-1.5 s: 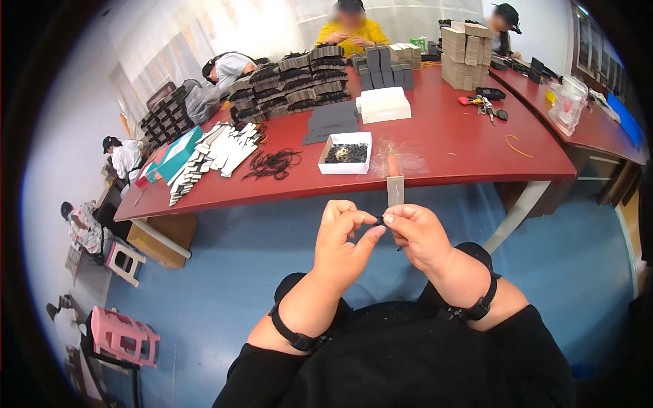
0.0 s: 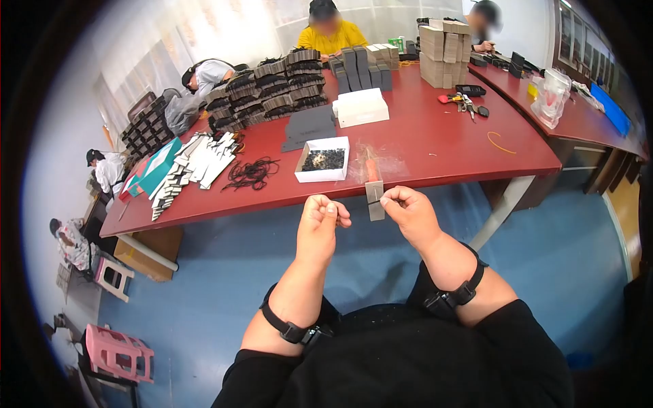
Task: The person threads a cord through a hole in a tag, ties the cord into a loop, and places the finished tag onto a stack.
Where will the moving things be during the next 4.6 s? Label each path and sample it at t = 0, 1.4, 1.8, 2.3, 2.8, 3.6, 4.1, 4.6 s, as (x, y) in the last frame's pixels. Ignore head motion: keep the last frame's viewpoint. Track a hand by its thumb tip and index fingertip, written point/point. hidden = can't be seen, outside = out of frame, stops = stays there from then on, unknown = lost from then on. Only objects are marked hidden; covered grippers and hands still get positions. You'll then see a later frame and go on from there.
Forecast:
white paper tag: (375, 201) (374, 202) (355, 259) (338, 263) (341, 256) (363, 283) (352, 236) (228, 148)
black cord: (365, 205) (352, 223) (365, 230) (360, 232) (350, 246) (367, 232) (367, 223) hidden
left hand: (333, 202)/(334, 205) (329, 229)/(328, 229) (348, 265)/(345, 266) (339, 254)/(336, 255) (341, 241)/(339, 245) (368, 251)/(365, 245) (365, 249)/(352, 226) (241, 162)/(225, 144)
right hand: (383, 201)/(380, 200) (368, 204)/(364, 208) (362, 261)/(356, 253) (380, 203)/(372, 208) (389, 199)/(382, 209) (360, 241)/(358, 243) (415, 199)/(413, 190) (434, 166)/(429, 156)

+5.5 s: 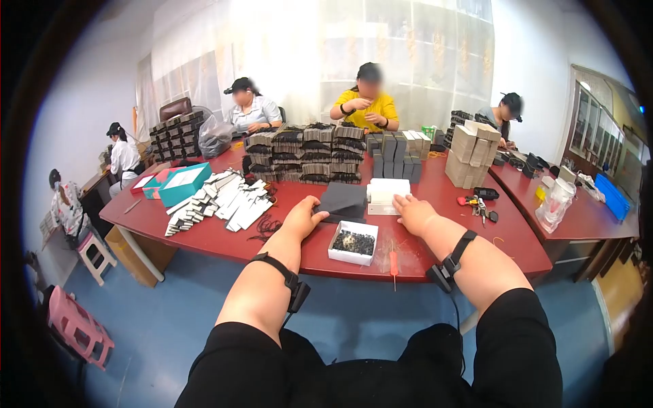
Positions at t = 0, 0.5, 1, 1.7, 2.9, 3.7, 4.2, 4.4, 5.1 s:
black paper tag: (335, 205) (330, 190) (329, 192) (403, 297) (381, 287) hidden hidden hidden hidden
white paper tag: (384, 207) (382, 208) (385, 220) (451, 297) (394, 288) stops
black cord: hidden hidden hidden hidden hidden (304, 250) (302, 245) (310, 251) (408, 286)
left hand: (326, 216)/(317, 206) (320, 204)/(309, 196) (317, 205)/(307, 198) (392, 295)/(390, 292) (295, 270)/(292, 257) (312, 273)/(314, 260) (301, 251)/(302, 251) (307, 249)/(311, 238) (392, 305)/(393, 309)
right hand: (403, 220)/(398, 202) (399, 220)/(398, 214) (396, 226)/(397, 220) (450, 302)/(451, 299) (388, 324)/(389, 326) (367, 309)/(367, 302) (304, 256)/(303, 247) (315, 256)/(314, 259) (417, 285)/(410, 281)

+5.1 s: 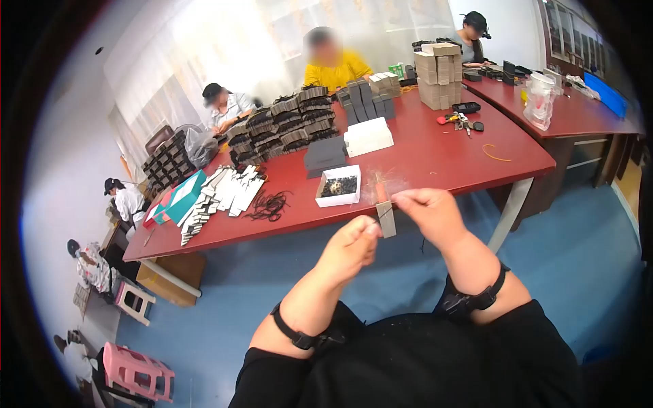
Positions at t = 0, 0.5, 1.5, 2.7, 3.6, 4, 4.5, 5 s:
black cord: (388, 206) (396, 258) (431, 263) (382, 233) (401, 279) (394, 214) (404, 262) (405, 271)
small fastener pin: hidden hidden (341, 185) (378, 232) (426, 190) (443, 188) hidden hidden
left hand: (376, 228)/(380, 233) (393, 253)/(394, 250) (340, 187)/(333, 186) (379, 235)/(370, 232) (395, 256)/(400, 261) (345, 235)/(342, 238) (391, 247)/(386, 246) (392, 259)/(384, 248)
right hand: (396, 202)/(391, 201) (394, 255)/(383, 239) (415, 214)/(415, 218) (386, 236)/(388, 236) (432, 192)/(424, 191) (447, 189)/(443, 187) (395, 235)/(387, 237) (391, 249)/(388, 253)

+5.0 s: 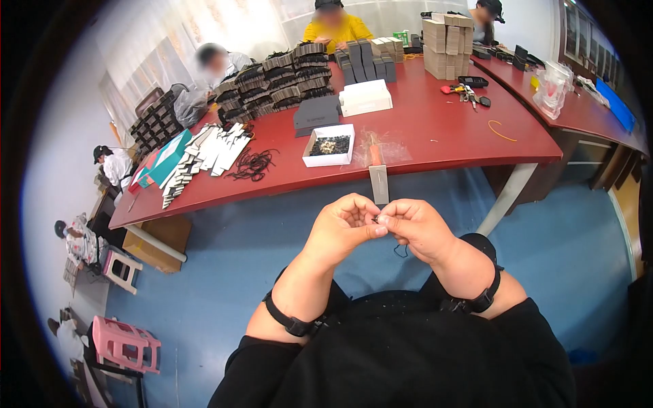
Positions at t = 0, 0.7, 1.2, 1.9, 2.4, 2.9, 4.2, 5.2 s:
black cord: (398, 245) (376, 219) (379, 212) (381, 222) (375, 222) (374, 215) (375, 240) (368, 216)
left hand: (383, 230)/(376, 217) (370, 212)/(364, 214) (368, 211)/(361, 212) (369, 214)/(361, 215) (372, 219)/(367, 213) (371, 221)/(370, 214) (370, 238)/(372, 231) (370, 225)/(362, 215)
right hand: (383, 219)/(379, 223) (380, 218)/(376, 222) (380, 218)/(373, 207) (384, 220)/(380, 227) (385, 229)/(383, 227) (384, 218)/(386, 214) (382, 247)/(383, 241) (374, 214)/(370, 217)

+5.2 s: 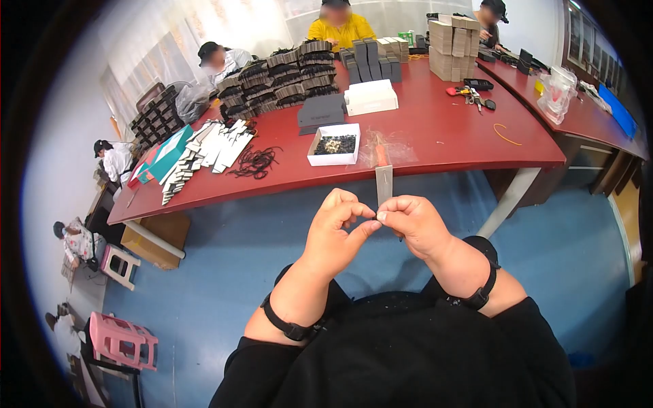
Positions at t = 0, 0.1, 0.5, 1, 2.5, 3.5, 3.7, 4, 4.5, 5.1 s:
white paper tag: (384, 185) (384, 185) (384, 185) (384, 185) (362, 246) (369, 225) (365, 218) (381, 229) hidden hidden
black cord: (375, 217) (377, 217) (378, 194) (374, 187) (374, 212) (376, 217) (373, 210) (393, 223) hidden hidden
left hand: (377, 227)/(369, 217) (374, 226)/(368, 219) (342, 190)/(341, 194) (342, 181)/(343, 185) (353, 227)/(350, 229) (377, 237)/(365, 225) (375, 232)/(365, 214) (375, 246)/(370, 221) (305, 144)/(302, 127) (303, 146)/(299, 141)
right hand: (381, 215)/(377, 218) (380, 215)/(376, 218) (394, 191)/(392, 193) (392, 181)/(390, 182) (393, 187)/(387, 191) (409, 178)/(404, 179) (426, 169)/(422, 170) (432, 161)/(427, 163) (424, 138)/(424, 130) (420, 143)/(420, 134)

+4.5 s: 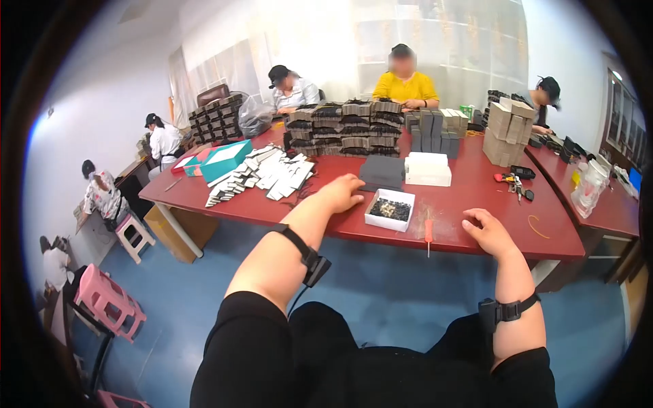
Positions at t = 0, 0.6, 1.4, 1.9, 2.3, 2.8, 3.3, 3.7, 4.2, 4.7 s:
black paper tag: hidden hidden hidden (358, 183) (351, 176) (410, 214) (453, 274) (440, 265) (424, 256) (424, 256)
white paper tag: hidden hidden (423, 179) (422, 185) (424, 193) (496, 216) (467, 279) (439, 277) (431, 273) (432, 268)
left hand: (362, 200)/(363, 182) (359, 201)/(356, 194) (358, 197)/(352, 189) (355, 196)/(349, 186) (348, 193)/(344, 180) (378, 221)/(379, 210) (434, 261)/(438, 249) (426, 259)/(439, 249) (394, 254)/(397, 244) (337, 254)/(337, 247)
right hand: (469, 222)/(470, 214) (464, 226)/(465, 216) (426, 196)/(429, 175) (434, 192)/(435, 182) (434, 199)/(438, 194) (507, 229)/(503, 224) (479, 284)/(479, 283) (449, 284)/(450, 283) (438, 277)/(437, 276) (438, 267)/(437, 267)

